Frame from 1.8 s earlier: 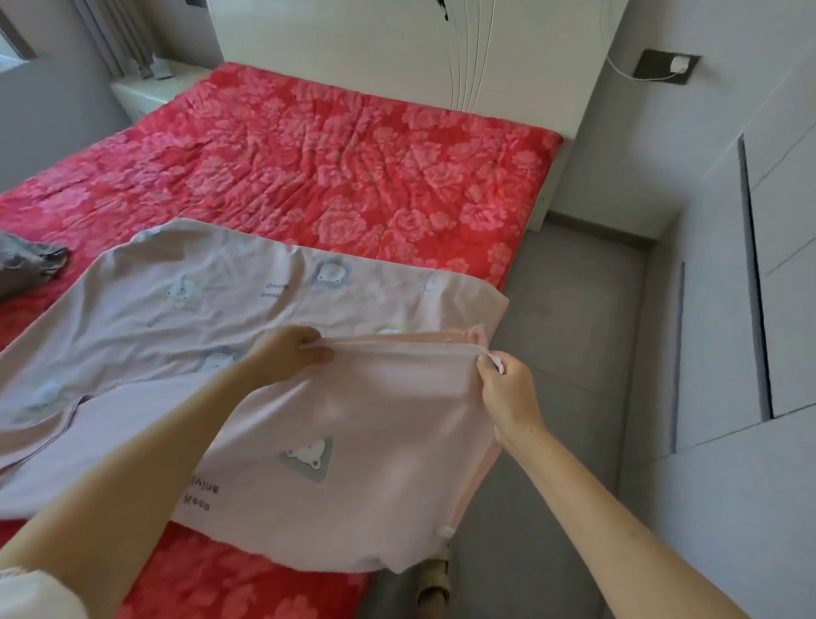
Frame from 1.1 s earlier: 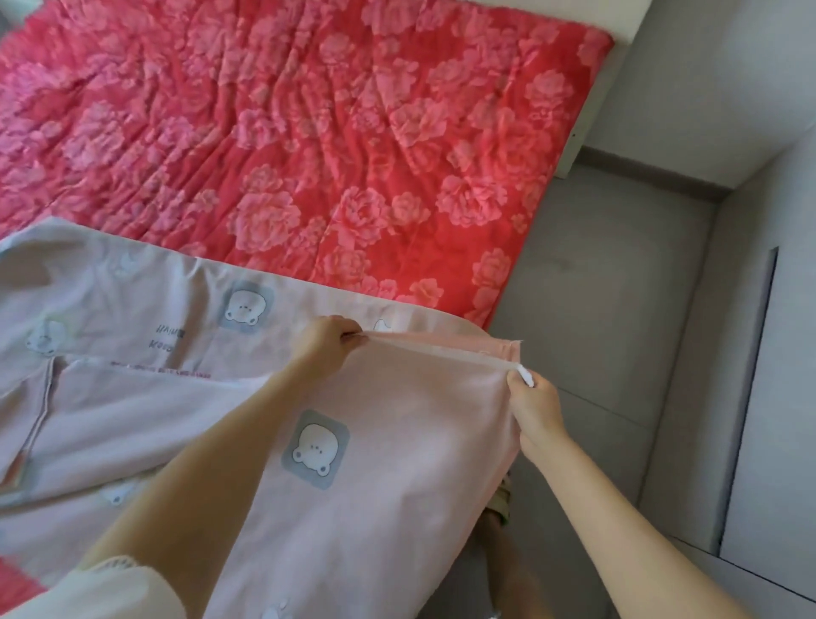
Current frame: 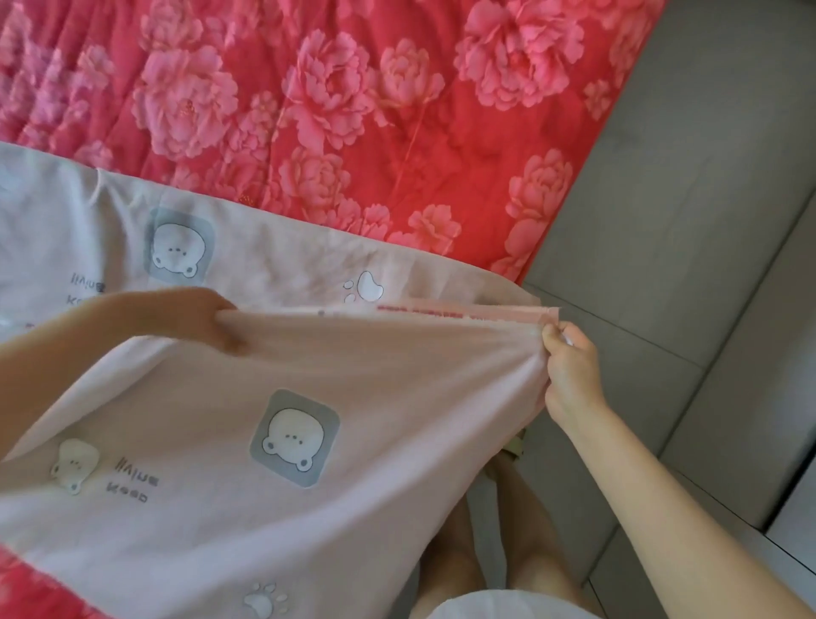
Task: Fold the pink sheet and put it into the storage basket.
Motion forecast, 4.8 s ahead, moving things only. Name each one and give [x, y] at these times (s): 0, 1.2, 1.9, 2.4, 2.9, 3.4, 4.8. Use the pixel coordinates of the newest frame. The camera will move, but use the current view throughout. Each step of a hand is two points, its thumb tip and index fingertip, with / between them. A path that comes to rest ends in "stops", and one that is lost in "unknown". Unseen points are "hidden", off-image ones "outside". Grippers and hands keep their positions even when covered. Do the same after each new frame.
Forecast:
pink bear-print sheet: [268, 402] [294, 373] [103, 381] [11, 374] outside [17, 285] outside
left hand: [251, 355]/[237, 341] [294, 207]/[282, 178] [50, 407]/[48, 400] [7, 435]/[3, 428] outside outside outside
right hand: [545, 322]/[535, 337] [563, 295]/[562, 298] [144, 253]/[154, 232] outside outside outside outside

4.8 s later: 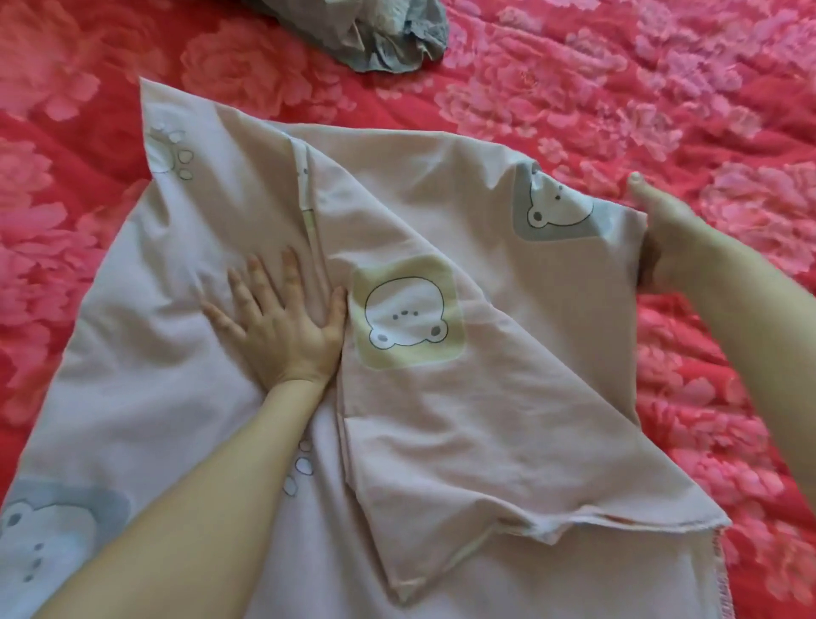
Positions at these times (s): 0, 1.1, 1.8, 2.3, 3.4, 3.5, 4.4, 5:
pink bear-print sheet: [383, 383] [386, 357] [357, 410] [384, 402] [342, 340] [336, 332] [279, 295] [249, 262]
left hand: [336, 288]/[289, 257] [334, 290]/[290, 258] [335, 291]/[293, 258] [283, 301]/[281, 257] [40, 226]/[33, 199] stops
right hand: [613, 183]/[580, 227] [574, 184]/[576, 179] [426, 561]/[384, 472] [644, 224]/[711, 167] [373, 192]/[421, 175] [310, 127]/[351, 101] [212, 154]/[226, 127] [172, 86]/[209, 90]

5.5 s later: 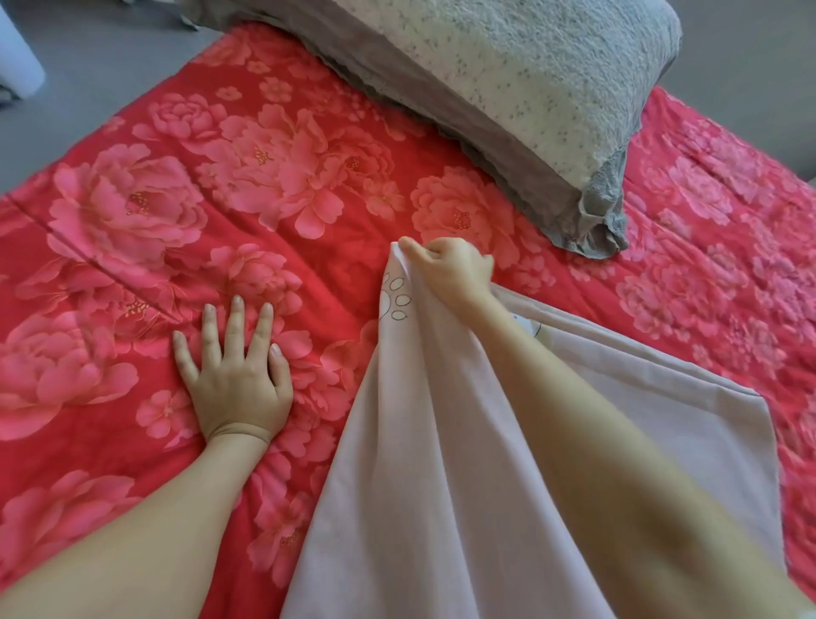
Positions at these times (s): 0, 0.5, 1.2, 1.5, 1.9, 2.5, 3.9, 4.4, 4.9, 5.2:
pink bear-print sheet: [497, 479] [522, 487] [527, 546] [524, 583] outside outside hidden hidden hidden hidden
left hand: [269, 343]/[258, 307] [269, 344]/[258, 306] [271, 346]/[263, 304] [273, 346]/[260, 304] outside unknown
right hand: [407, 238]/[436, 277] [565, 328]/[576, 337] outside/[505, 584] outside/[508, 576] outside/[501, 582] outside unknown

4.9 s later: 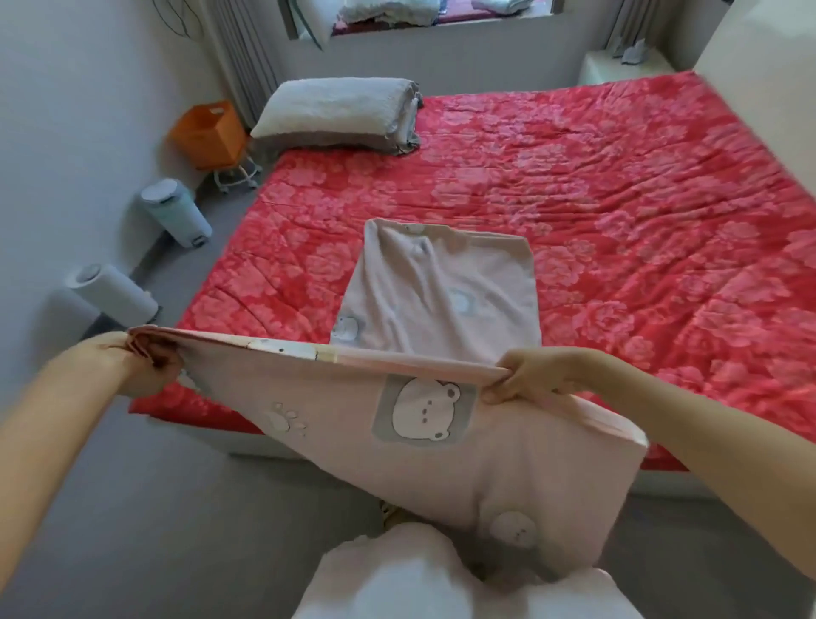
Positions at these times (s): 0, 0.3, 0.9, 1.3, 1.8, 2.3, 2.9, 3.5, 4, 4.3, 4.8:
pink bear-print sheet: [427, 364] [423, 363] [418, 281] [427, 299] [432, 315] [426, 271] [437, 338] [432, 271] [438, 286] [438, 288] [439, 329]
right hand: [483, 404]/[489, 409] [527, 443]/[522, 431] [567, 195]/[569, 202] [512, 260]/[523, 243] [523, 399]/[535, 425] [560, 323]/[567, 328] [569, 433]/[580, 441] [568, 249]/[573, 244] [526, 316]/[548, 323] [524, 324]/[543, 339] [525, 380]/[534, 384]

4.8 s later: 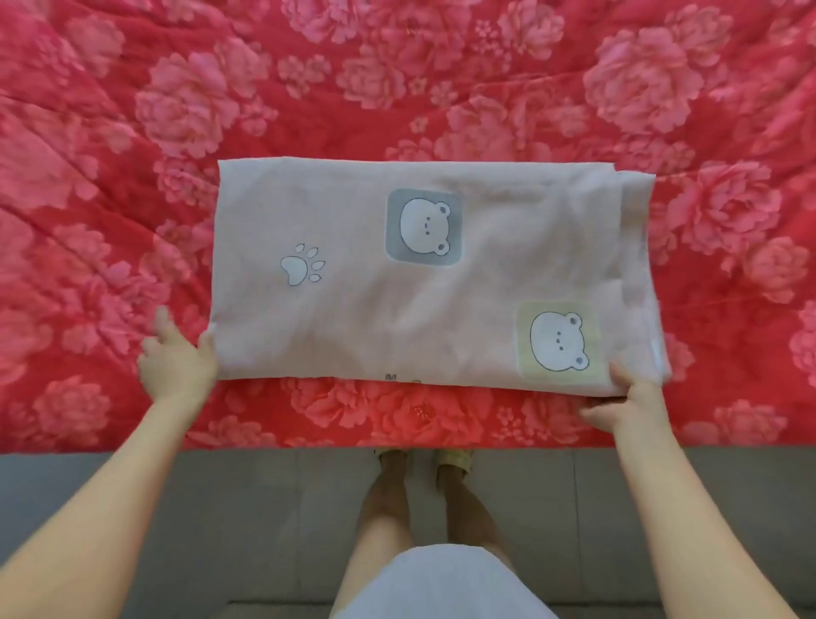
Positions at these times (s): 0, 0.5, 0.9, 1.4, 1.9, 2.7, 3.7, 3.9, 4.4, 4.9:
pink bear-print sheet: [433, 272] [420, 267] [311, 259] [290, 269] [295, 267] outside outside outside outside outside
left hand: [207, 337]/[162, 313] [417, 316]/[411, 282] [191, 246]/[237, 259] [262, 254]/[264, 264] [205, 275]/[207, 292] outside unknown
right hand: [593, 362]/[601, 356] [593, 312]/[610, 295] [268, 334]/[249, 284] [380, 282]/[395, 266] [374, 254]/[418, 235] [106, 225]/[189, 211] outside outside outside outside

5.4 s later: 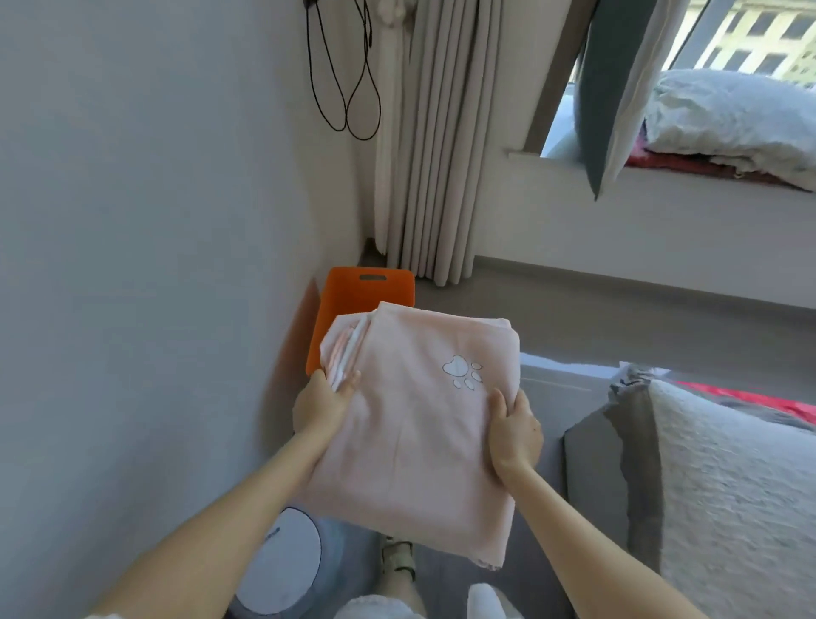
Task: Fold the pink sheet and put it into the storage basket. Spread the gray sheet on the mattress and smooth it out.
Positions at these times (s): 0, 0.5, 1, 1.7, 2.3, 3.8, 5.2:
pink bear-print sheet: [414, 428] [378, 312] [355, 311] [378, 286] hidden hidden hidden
left hand: [356, 369]/[335, 385] [344, 294]/[320, 301] [327, 324]/[309, 317] [390, 251]/[389, 253] [721, 109]/[725, 112] outside outside
right hand: [502, 390]/[501, 411] [432, 314]/[438, 313] [409, 318]/[409, 311] [439, 259]/[432, 264] [731, 178]/[729, 185] outside outside

